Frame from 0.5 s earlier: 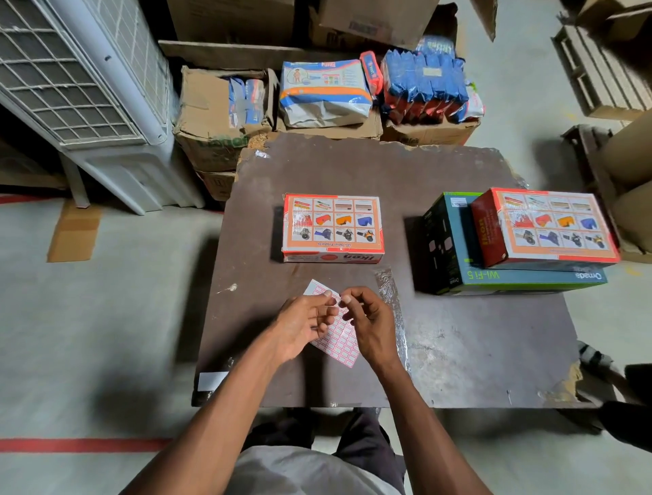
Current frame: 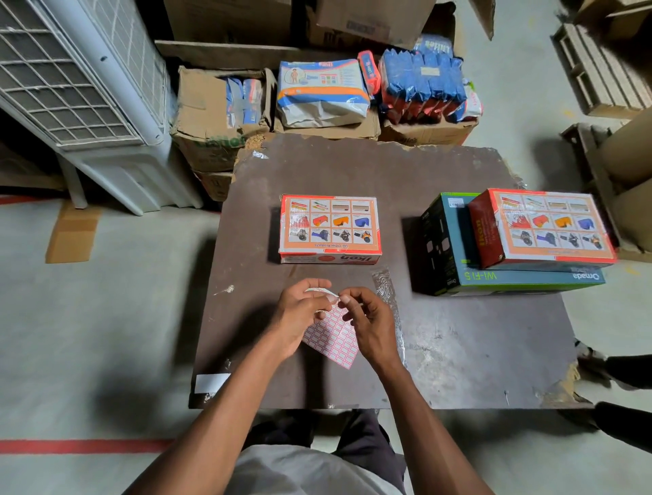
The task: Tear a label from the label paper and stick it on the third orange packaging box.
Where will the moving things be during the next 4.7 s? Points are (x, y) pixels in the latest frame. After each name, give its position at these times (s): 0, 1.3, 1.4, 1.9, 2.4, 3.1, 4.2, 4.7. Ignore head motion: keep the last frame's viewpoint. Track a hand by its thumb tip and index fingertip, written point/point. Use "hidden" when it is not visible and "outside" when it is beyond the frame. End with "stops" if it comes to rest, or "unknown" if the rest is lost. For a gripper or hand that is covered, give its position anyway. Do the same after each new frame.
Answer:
orange packaging box: (330, 229) (333, 218) (333, 218) (332, 215) (316, 204) (298, 205) (294, 213) (296, 213)
small label sticker: (340, 298) hidden hidden hidden hidden (326, 218) (316, 219) (316, 221)
left hand: (336, 298)/(332, 287) (308, 253)/(298, 235) (307, 253)/(294, 231) (317, 252)/(299, 234) (306, 227)/(284, 218) (299, 222)/(281, 206) (294, 233)/(275, 215) (295, 235)/(277, 215)
right hand: (346, 296)/(339, 297) (364, 251)/(371, 243) (360, 251)/(370, 239) (359, 254)/(374, 230) (328, 253)/(338, 222) (328, 223)/(327, 223) (319, 216)/(317, 226) (320, 219)/(318, 227)

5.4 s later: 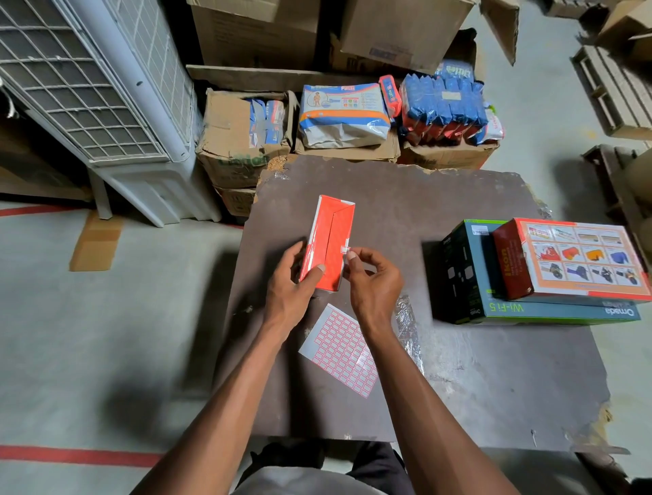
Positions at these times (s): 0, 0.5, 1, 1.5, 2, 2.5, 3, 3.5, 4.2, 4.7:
orange packaging box: (328, 244) (337, 240) (347, 246) (364, 261) (476, 255) (625, 248) stops
left hand: (322, 264)/(304, 243) (336, 268)/(318, 243) (317, 283)/(313, 261) (311, 277)/(308, 264) (413, 273)/(391, 236) (563, 270)/(542, 234) (580, 269)/(557, 238) (592, 271)/(578, 228) (587, 273)/(576, 225) (581, 271)/(569, 232)
right hand: (350, 249)/(347, 250) (339, 245)/(356, 246) (360, 256)/(389, 240) (424, 276)/(427, 264) (557, 279)/(551, 269) outside outside outside outside outside

